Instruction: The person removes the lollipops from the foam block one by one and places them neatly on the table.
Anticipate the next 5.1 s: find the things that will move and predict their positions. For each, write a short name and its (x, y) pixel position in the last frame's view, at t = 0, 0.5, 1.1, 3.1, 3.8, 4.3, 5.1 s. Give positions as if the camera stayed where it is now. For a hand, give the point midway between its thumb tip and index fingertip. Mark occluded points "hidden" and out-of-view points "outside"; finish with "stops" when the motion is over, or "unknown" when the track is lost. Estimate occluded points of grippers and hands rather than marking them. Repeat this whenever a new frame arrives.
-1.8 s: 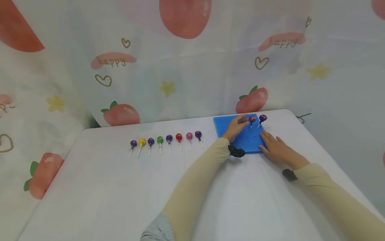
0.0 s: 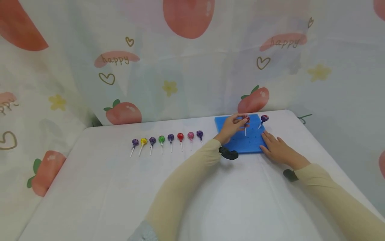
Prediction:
purple-wrapped lollipop: (247, 121) (230, 125) (209, 129) (123, 141) (126, 144) stops
left hand: (254, 118) (237, 122) (216, 125) (132, 138) (133, 142) (134, 142) (129, 141)

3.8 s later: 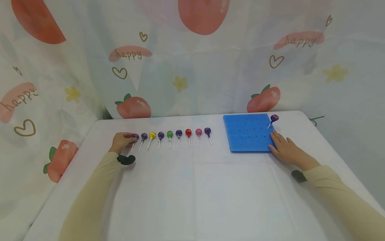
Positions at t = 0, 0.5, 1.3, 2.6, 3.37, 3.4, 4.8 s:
left hand: (142, 136) (143, 136) (138, 135) (204, 114) (244, 116) (246, 116) (281, 116)

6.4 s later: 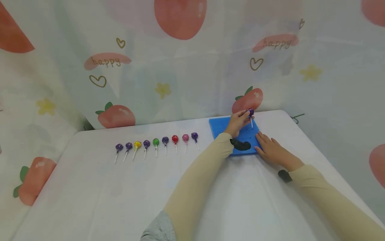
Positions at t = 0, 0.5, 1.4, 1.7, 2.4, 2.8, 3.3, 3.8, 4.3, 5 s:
purple-wrapped lollipop: (251, 114) (239, 118) (184, 124) (162, 125) (121, 133) (106, 140) (104, 146) (108, 149) stops
left hand: (256, 111) (245, 116) (190, 121) (170, 123) (128, 131) (113, 138) (112, 145) (116, 148) (118, 149) (115, 149)

